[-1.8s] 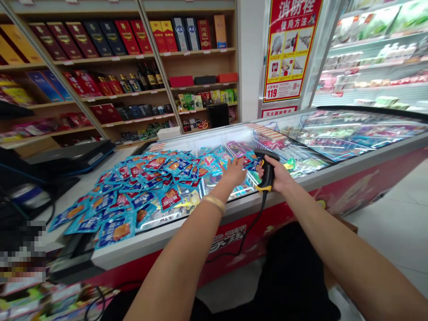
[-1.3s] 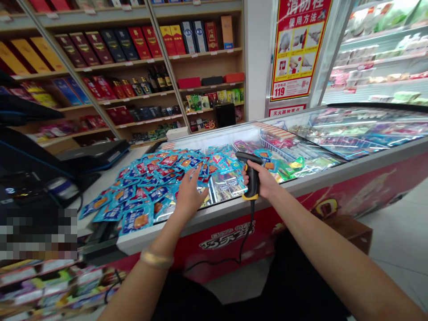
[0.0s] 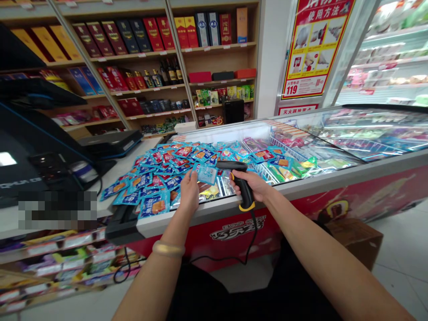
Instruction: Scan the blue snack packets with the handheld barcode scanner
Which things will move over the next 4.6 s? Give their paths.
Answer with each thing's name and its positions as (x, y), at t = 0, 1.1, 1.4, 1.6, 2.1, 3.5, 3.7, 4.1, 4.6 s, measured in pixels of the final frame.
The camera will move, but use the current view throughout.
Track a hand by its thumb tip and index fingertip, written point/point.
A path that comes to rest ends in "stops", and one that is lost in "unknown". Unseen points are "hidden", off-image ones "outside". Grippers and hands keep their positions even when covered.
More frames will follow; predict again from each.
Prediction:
black and yellow barcode scanner: (243, 184) (243, 182) (275, 165) (290, 161) (292, 157) (249, 179) (248, 182) (249, 183) (261, 172)
blue snack packet: (206, 174) (204, 171) (234, 158) (262, 153) (266, 151) hidden hidden hidden hidden
blue snack packet: hidden hidden hidden hidden hidden (209, 165) (209, 164) (209, 164) (221, 159)
left hand: (198, 168)/(199, 170) (198, 168)/(198, 165) (234, 159)/(237, 151) (258, 157)/(262, 149) (267, 158)/(264, 144) (202, 159)/(211, 161) (201, 160)/(210, 161) (202, 158)/(210, 160) (224, 155)/(225, 152)
right hand: (230, 172)/(231, 178) (231, 169)/(234, 177) (267, 153)/(267, 159) (283, 149)/(283, 155) (290, 145)/(288, 149) (237, 167)/(237, 175) (235, 168)/(235, 177) (234, 169)/(236, 178) (252, 157)/(251, 165)

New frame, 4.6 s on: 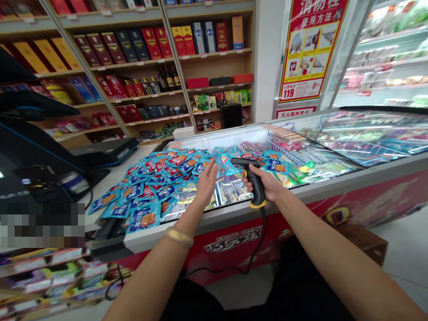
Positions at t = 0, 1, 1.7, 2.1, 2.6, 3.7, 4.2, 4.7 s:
black and yellow barcode scanner: (255, 180) (275, 166) (247, 180) (247, 180) (246, 185) (259, 177) (289, 166) (276, 168)
blue snack packet: hidden hidden (193, 166) (194, 162) (209, 168) (225, 164) (261, 159) hidden
left hand: (218, 164)/(219, 159) (234, 163)/(230, 151) (209, 174)/(200, 162) (188, 165)/(199, 164) (203, 168)/(215, 176) (222, 171)/(223, 162) (266, 162)/(259, 151) (227, 168)/(220, 153)
right hand: (247, 165)/(246, 174) (270, 153)/(267, 159) (242, 165)/(239, 173) (241, 167)/(238, 174) (238, 169)/(235, 178) (253, 162)/(250, 170) (288, 151)/(284, 158) (273, 154)/(270, 161)

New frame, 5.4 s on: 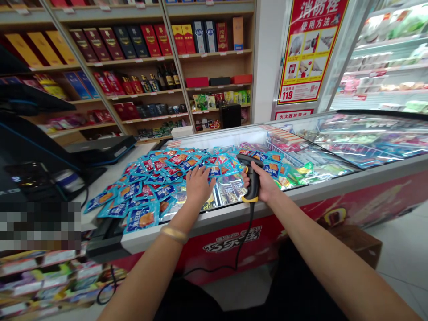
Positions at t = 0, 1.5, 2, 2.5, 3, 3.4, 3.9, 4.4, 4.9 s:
black and yellow barcode scanner: (253, 177) (250, 181) (261, 175) (290, 165) (270, 164) (254, 175) (252, 179) (251, 183) (251, 183)
blue snack packet: (203, 170) hidden (225, 164) (262, 159) hidden hidden hidden hidden hidden
right hand: (249, 162)/(246, 169) (243, 166)/(241, 175) (255, 159)/(253, 168) (289, 150)/(285, 157) (270, 149)/(266, 158) (251, 160)/(248, 168) (247, 164)/(244, 172) (242, 166)/(241, 176) (242, 167)/(240, 178)

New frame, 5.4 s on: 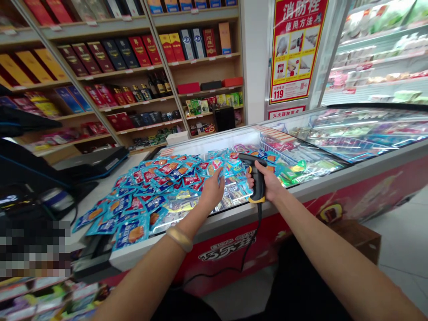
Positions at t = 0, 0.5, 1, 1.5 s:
black and yellow barcode scanner: (258, 176) (280, 167) (267, 172) (240, 181)
blue snack packet: (217, 168) (254, 159) hidden hidden
left hand: (223, 178)/(222, 168) (268, 169)/(258, 157) (207, 163)/(201, 152) (171, 170)/(168, 166)
right hand: (253, 162)/(250, 170) (281, 153)/(276, 159) (267, 159)/(262, 164) (237, 167)/(234, 175)

